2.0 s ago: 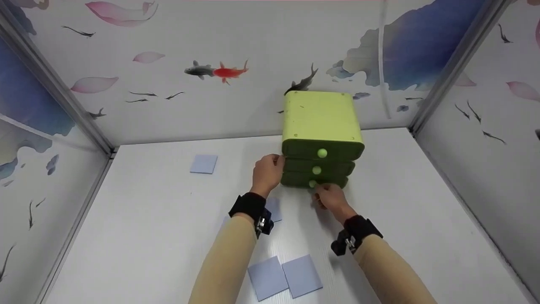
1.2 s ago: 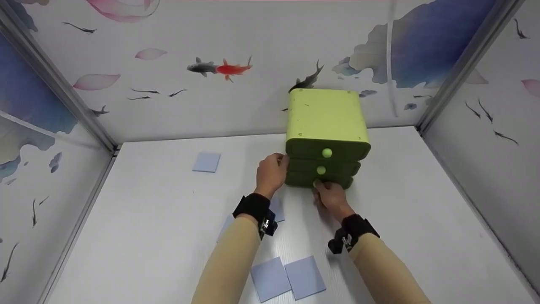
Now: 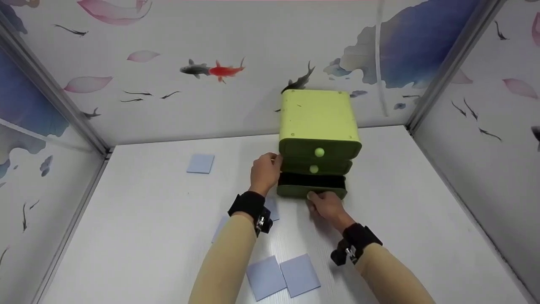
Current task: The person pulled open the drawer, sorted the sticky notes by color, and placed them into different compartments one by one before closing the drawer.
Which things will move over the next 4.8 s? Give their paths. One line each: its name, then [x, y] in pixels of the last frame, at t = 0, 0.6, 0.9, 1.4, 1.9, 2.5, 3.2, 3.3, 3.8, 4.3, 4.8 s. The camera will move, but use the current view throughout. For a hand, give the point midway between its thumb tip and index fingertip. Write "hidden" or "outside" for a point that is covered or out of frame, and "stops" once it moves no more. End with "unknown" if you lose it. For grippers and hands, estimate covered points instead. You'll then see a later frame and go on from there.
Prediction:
green drawer with round knob: [312, 184] [312, 189] [312, 193] [312, 195] stops
left hand: [284, 157] [285, 157] [285, 158] [285, 158] [285, 158] [285, 158] [284, 158] [283, 158] [275, 173] [276, 232] [278, 263]
right hand: [314, 202] [315, 211] [315, 217] [316, 223] [317, 229] [317, 232] [346, 238] [351, 237] [363, 207] [363, 175] [363, 149]

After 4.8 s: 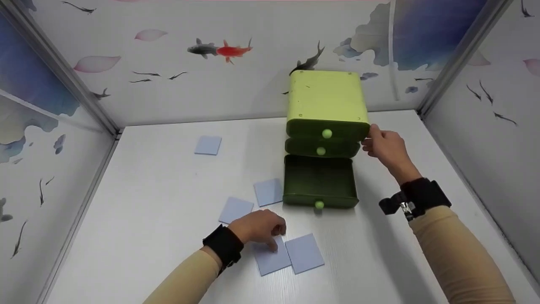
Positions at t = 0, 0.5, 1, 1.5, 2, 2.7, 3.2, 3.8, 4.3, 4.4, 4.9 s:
light blue sticky note pad: [272, 255] [272, 255] [272, 256] [272, 256] [272, 256] [269, 254] [269, 246] [278, 221] [293, 188] [295, 183] [303, 172]
left hand: [283, 242] [281, 244] [279, 246] [278, 247] [278, 246] [279, 242] [282, 235] [289, 209] [298, 178] [300, 173] [308, 163]

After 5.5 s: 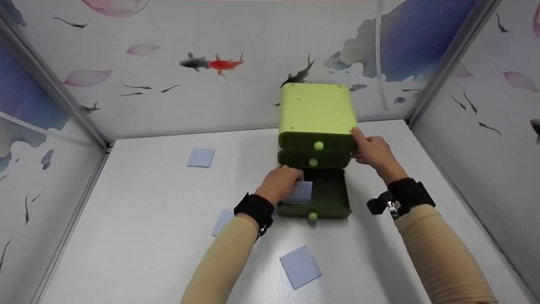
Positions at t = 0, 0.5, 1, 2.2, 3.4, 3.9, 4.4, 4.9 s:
left hand: [303, 183] [299, 185] [298, 186] [297, 183] [315, 236] [312, 261] [311, 261] [318, 262]

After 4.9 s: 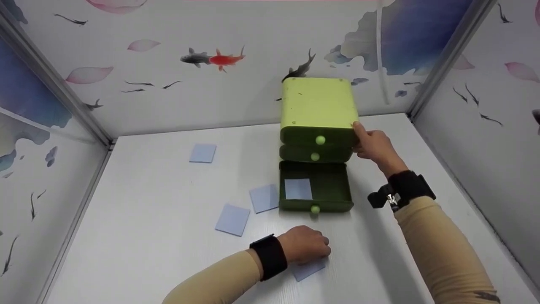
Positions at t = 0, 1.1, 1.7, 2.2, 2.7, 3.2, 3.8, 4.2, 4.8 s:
light blue sticky note pad: [305, 260] [305, 260] [306, 261] [307, 254] [318, 229] [325, 202] [326, 180] [327, 186] [327, 190]
left hand: [321, 254] [318, 255] [318, 253] [323, 245] [332, 219] [339, 191] [335, 172] [334, 178] [333, 180]

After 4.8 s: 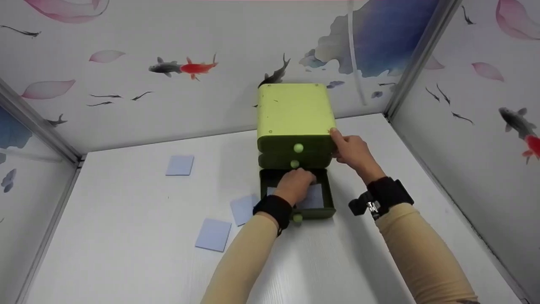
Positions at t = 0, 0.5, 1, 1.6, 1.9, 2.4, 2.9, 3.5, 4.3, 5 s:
left hand: [314, 186] [315, 189] [311, 191] [303, 189] [298, 188] [273, 191] [249, 199] [254, 207] [253, 209] [251, 205]

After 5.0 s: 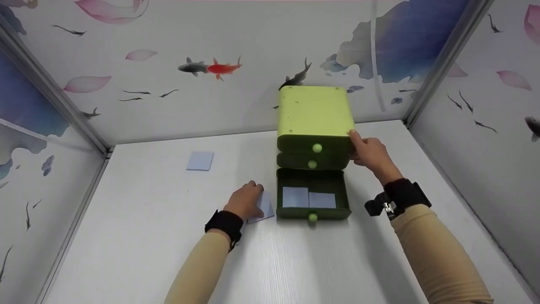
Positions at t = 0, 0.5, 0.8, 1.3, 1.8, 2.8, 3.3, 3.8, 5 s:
light blue sticky note pad: [259, 207] [257, 205] [256, 202] [258, 190] [273, 182] [296, 190] [295, 197] stops
left hand: [267, 202] [265, 191] [265, 187] [267, 176] [282, 169] [306, 181] [303, 187] [302, 190] [295, 185]

